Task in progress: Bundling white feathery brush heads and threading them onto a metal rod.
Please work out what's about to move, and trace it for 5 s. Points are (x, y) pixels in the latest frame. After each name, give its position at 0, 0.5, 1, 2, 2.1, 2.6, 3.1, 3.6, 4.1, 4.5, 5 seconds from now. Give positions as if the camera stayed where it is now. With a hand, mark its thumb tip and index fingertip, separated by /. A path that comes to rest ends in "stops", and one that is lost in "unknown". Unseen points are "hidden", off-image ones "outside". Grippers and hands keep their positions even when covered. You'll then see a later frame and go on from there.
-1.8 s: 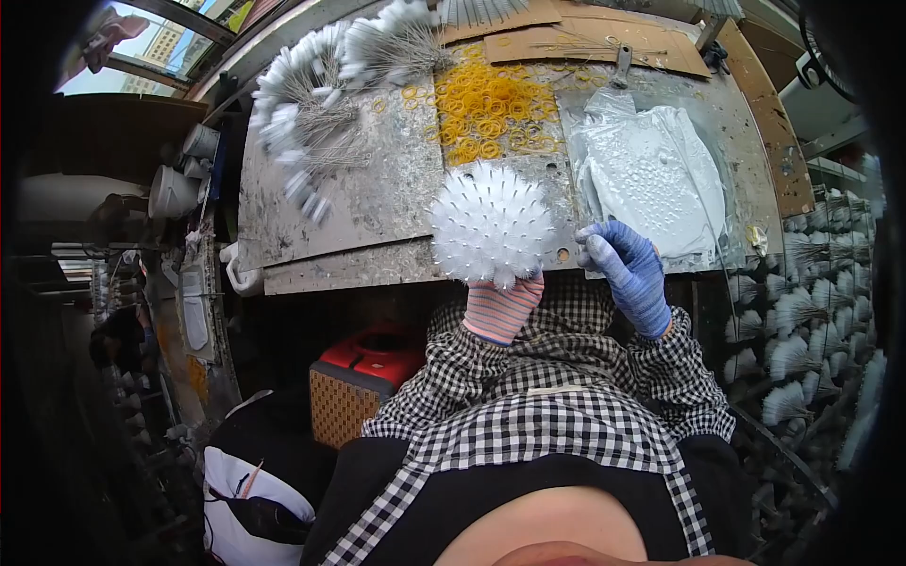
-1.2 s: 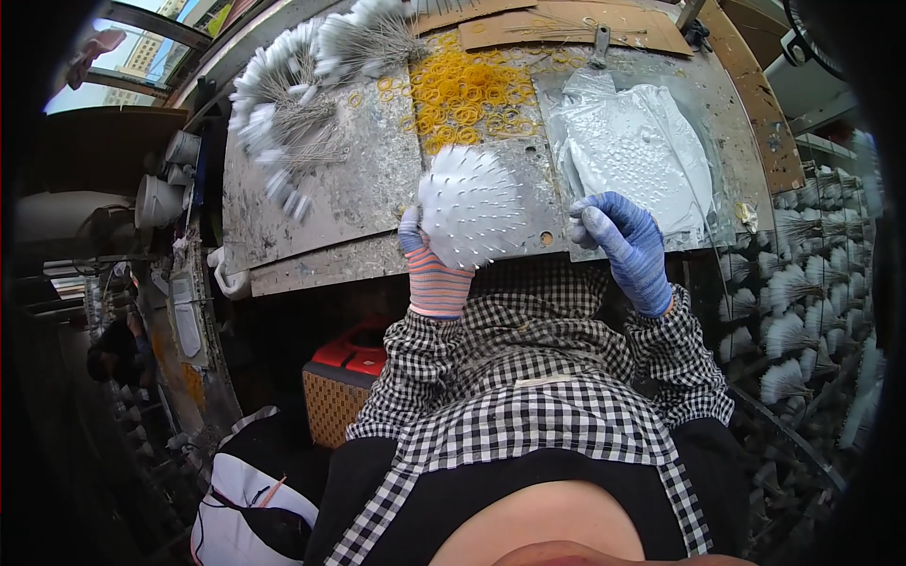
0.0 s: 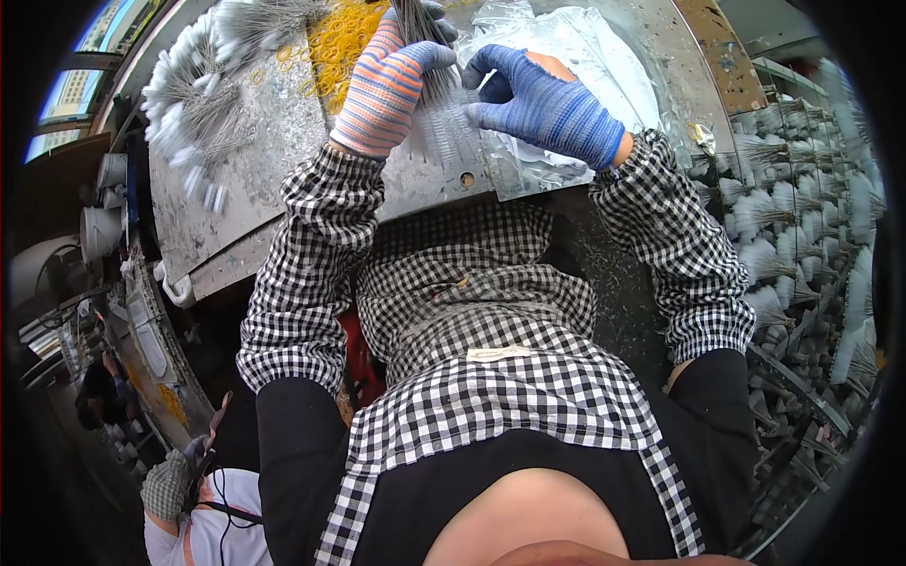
banded bundle of white wire brushes: (436, 78) (574, 60) (572, 87) (502, 68) (499, 65) (590, 95) (582, 78) (256, 173) (240, 213) (241, 212) (263, 219)
left hand: (443, 52)/(438, 19) (561, 53)/(592, 40) (564, 76)/(579, 69) (558, 0)/outside outside (583, 80)/(597, 74) (576, 61)/(589, 49) (246, 197)/(259, 158) (233, 237)/(240, 206) (226, 240)/(229, 201) (208, 249)/(228, 180)
right hand: (473, 112)/(479, 81) (546, 91)/(542, 71) (541, 90)/(538, 82) (552, 69)/(567, 53) (546, 72)/(560, 59) (546, 100)/(547, 81) (541, 94)/(545, 77) (507, 224)/(508, 203) (424, 265)/(414, 246) (426, 264)/(420, 247) (442, 257)/(435, 241)

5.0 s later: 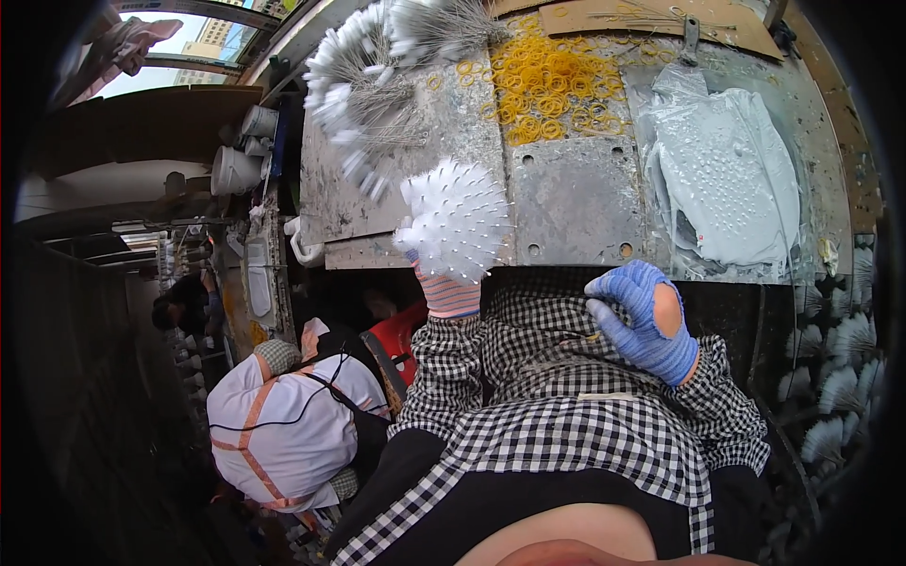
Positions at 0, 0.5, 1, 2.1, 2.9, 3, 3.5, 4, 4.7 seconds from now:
banded bundle of white wire brushes: (454, 221) (522, 195) (619, 154) (740, 191) (580, 174) (564, 187) (572, 227) (584, 245) (656, 184)
left hand: (395, 227)/(432, 177) (505, 146)/(511, 147) (632, 114)/(627, 115) (732, 173)/(751, 174) (525, 137)/(564, 134) (523, 169)/(574, 156) (544, 216)/(578, 199) (537, 200)/(571, 191) (685, 169)/(683, 135)
right hand: (600, 304)/(599, 290) (605, 234)/(601, 217) (635, 201)/(647, 178) (698, 179)/(701, 166) (754, 247)/(761, 236) (728, 257)/(734, 247) (686, 259)/(692, 248) (700, 253)/(703, 243) (679, 237)/(682, 209)

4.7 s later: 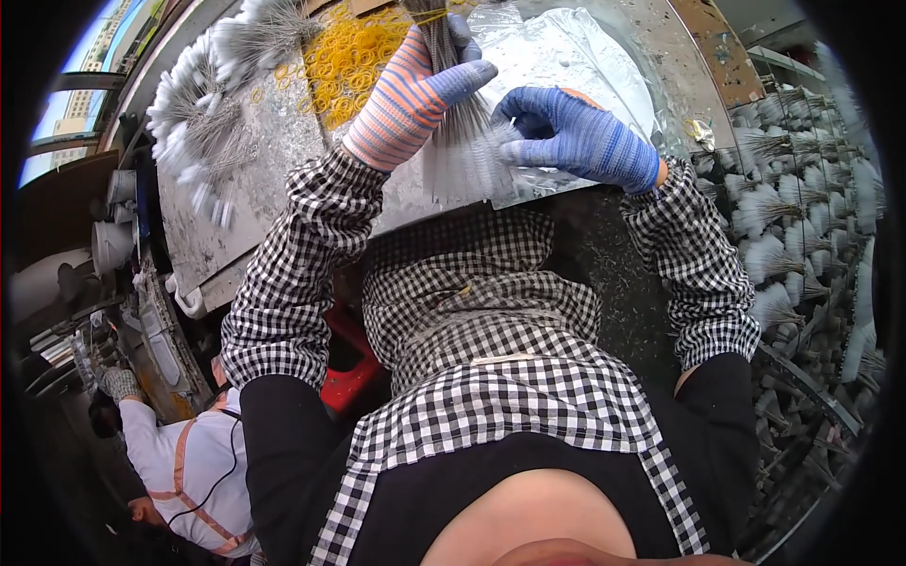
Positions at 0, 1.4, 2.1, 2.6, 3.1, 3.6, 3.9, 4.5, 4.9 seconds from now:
banded bundle of white wire brushes: (456, 106) (484, 64) (487, 67) (577, 72) (573, 75) (383, 110) (352, 171) (282, 211) (86, 212)
left hand: (486, 76)/(474, 42) outside outside (559, 63)/(578, 42) (559, 78)/(579, 57) (353, 157)/(386, 131) (357, 205)/(385, 176) (260, 197)/(283, 167) (129, 129)/(132, 123)
right hand: (506, 154)/(507, 126) (538, 68)/(542, 50) (497, 76)/(510, 56) (529, 87)/(541, 81) (531, 95)/(544, 82) (624, 151)/(631, 137) (543, 199)/(549, 187) (476, 171)/(478, 156) (135, 73)/(116, 65)

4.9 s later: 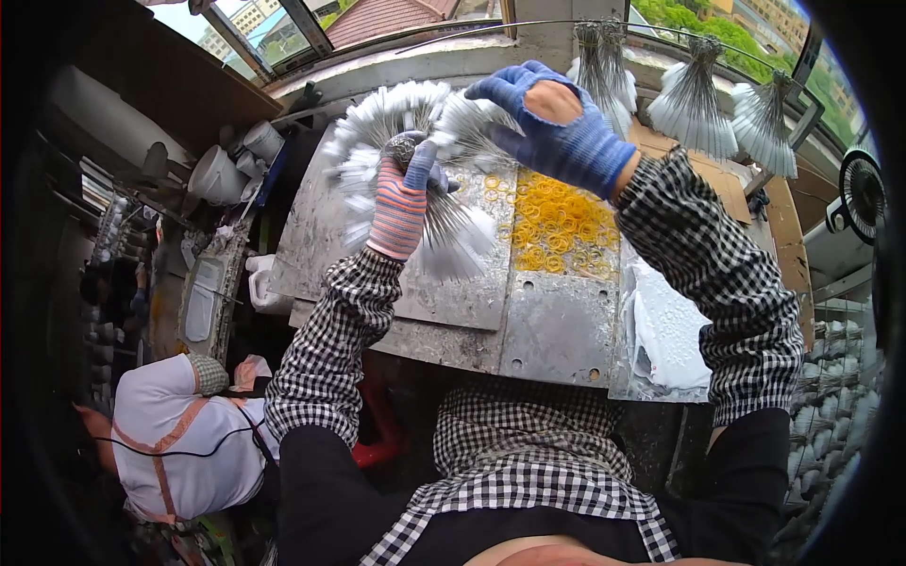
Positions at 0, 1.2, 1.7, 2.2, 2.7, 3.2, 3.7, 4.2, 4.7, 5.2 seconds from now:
banded bundle of white wire brushes: (439, 212) (401, 143) (421, 150) (486, 88) (482, 93) (507, 103) (430, 137) stops
loose bunch of white wire brushes: (388, 171) (388, 171) (388, 171) (388, 171) (388, 171) (388, 171) (388, 171) (395, 210) (387, 250) (400, 282)
left hand: (432, 148)/(427, 140) (406, 101)/(393, 96) (428, 115)/(418, 94) (490, 51)/(488, 44) (500, 39)/(495, 30) (508, 81)/(489, 57) (396, 231)/(406, 167) (394, 218)/(392, 206) (402, 257)/(398, 245) (402, 287)/(398, 286)
right hand: (489, 121)/(478, 93) (415, 86)/(415, 82) (417, 90)/(404, 82) (555, 107)/(543, 83) (537, 307)/(528, 287) (505, 250)/(501, 231) (448, 300)/(443, 288) (444, 313)/(436, 302) (365, 279)/(346, 261) (389, 236)/(385, 230)

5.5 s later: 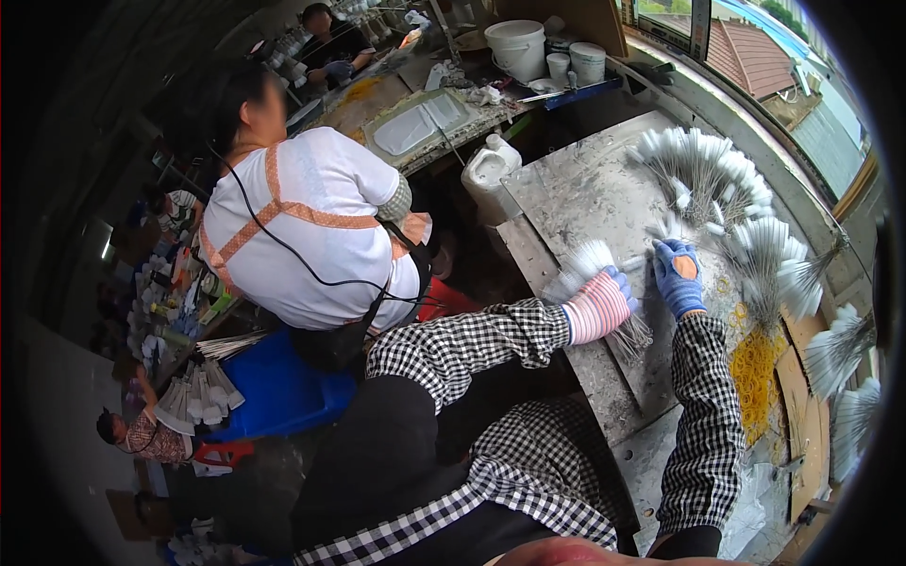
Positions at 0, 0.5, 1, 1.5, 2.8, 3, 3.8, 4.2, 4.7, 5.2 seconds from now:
loose bunch of white wire brushes: (602, 294) (600, 284) (598, 298) (702, 390) (677, 438) (660, 473) (644, 474) (611, 474) (617, 487) (639, 484)
left hand: (632, 307)/(629, 302) (608, 302)/(618, 295) (619, 309)/(618, 306) (698, 409)/(723, 378) (663, 472)/(703, 425) (634, 484)/(696, 453) (624, 484)/(638, 480) (587, 491)/(596, 481) (594, 496)/(598, 488) (606, 480)/(608, 475)
right hand: (661, 260)/(659, 246) (676, 290)/(676, 278) (658, 329)/(661, 316) (679, 365)/(702, 359) (645, 443)/(680, 428) (642, 452)/(673, 436) (594, 495)/(624, 475) (590, 496)/(591, 476) (588, 502)/(596, 492) (630, 507)/(643, 499)

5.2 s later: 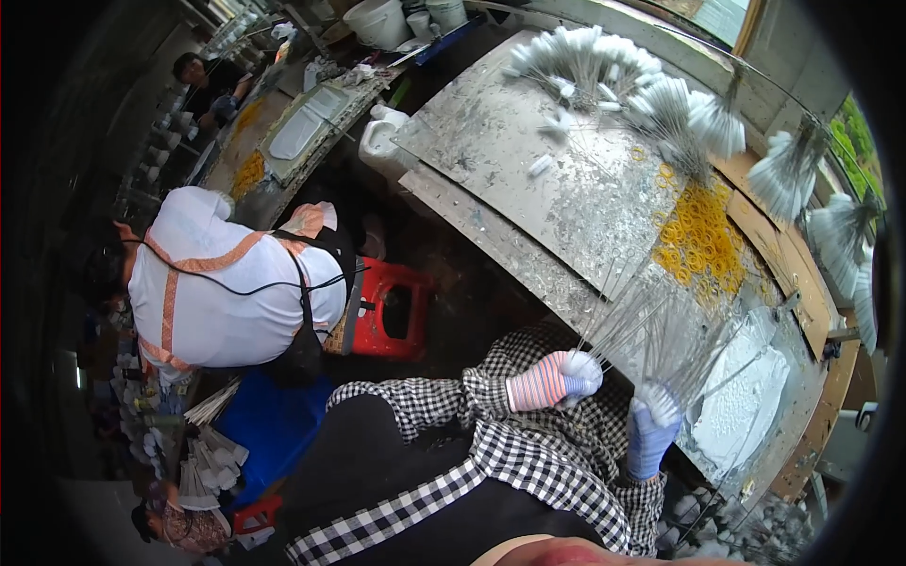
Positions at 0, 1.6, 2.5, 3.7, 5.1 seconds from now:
loose bunch of white wire brushes: (630, 371) (615, 385) (602, 414) (674, 308) (677, 351)
left hand: (594, 381)/(595, 376) (582, 437)/(592, 416) (626, 436)/(644, 419) (725, 310)/(722, 295) (745, 338)/(743, 302)
right hand: (638, 400)/(649, 388) (579, 420)/(608, 384) (571, 453)/(572, 425) (642, 352)/(672, 314) (649, 356)/(673, 287)

